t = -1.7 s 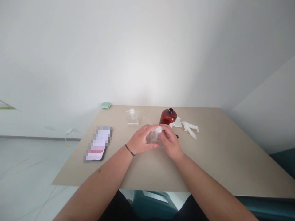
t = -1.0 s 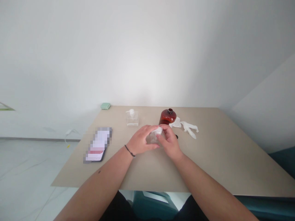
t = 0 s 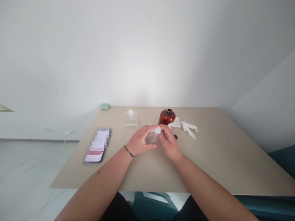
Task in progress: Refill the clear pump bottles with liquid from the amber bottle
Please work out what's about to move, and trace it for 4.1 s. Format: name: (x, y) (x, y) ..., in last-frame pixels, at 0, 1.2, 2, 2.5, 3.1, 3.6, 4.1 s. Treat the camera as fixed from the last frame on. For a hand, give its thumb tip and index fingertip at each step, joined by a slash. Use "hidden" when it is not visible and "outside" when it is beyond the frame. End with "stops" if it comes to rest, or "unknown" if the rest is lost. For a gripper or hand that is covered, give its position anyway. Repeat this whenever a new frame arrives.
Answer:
white pump head: (158, 130) (158, 131) (158, 131) (158, 131) (159, 130) (164, 129) (167, 128)
left hand: (158, 146)/(158, 127) (158, 147)/(158, 128) (159, 147)/(159, 128) (159, 147)/(158, 128) (159, 147)/(158, 126) (159, 150)/(153, 121) (158, 150)/(154, 122)
right hand: (158, 133)/(156, 130) (157, 134)/(157, 129) (156, 134)/(157, 129) (156, 134)/(157, 129) (159, 134)/(155, 129) (163, 133)/(162, 127) (167, 130)/(166, 125)

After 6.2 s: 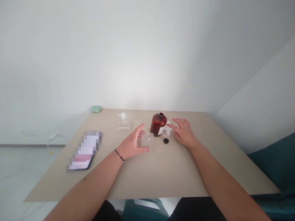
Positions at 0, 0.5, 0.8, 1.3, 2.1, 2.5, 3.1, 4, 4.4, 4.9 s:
clear square bottle: (147, 142) (143, 133) stops
amber bottle: (159, 125) (157, 125) (159, 124) (159, 126) (158, 127) (157, 128) (156, 128) (153, 128) stops
left hand: (148, 150)/(144, 124) (145, 140)/(137, 121) (146, 140)/(140, 125) (145, 142)/(142, 127) (146, 141)/(140, 123) (146, 141)/(139, 123) (146, 142)/(141, 123) stops
right hand: (175, 131)/(167, 126) (156, 129)/(165, 116) (160, 130)/(169, 115) (163, 131)/(157, 123) (161, 132)/(153, 125) (162, 132)/(153, 126) (163, 131)/(153, 127) (166, 130)/(152, 127) stops

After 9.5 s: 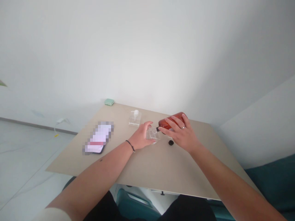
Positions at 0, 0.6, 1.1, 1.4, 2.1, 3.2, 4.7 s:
amber bottle: (172, 122) (172, 122) (172, 122) (171, 122) (171, 121) (170, 120) (166, 118)
right hand: (171, 130)/(160, 128) (171, 130)/(159, 128) (171, 130)/(158, 128) (171, 129)/(158, 128) (170, 129)/(158, 128) (168, 128)/(156, 128) (164, 128)/(152, 129)

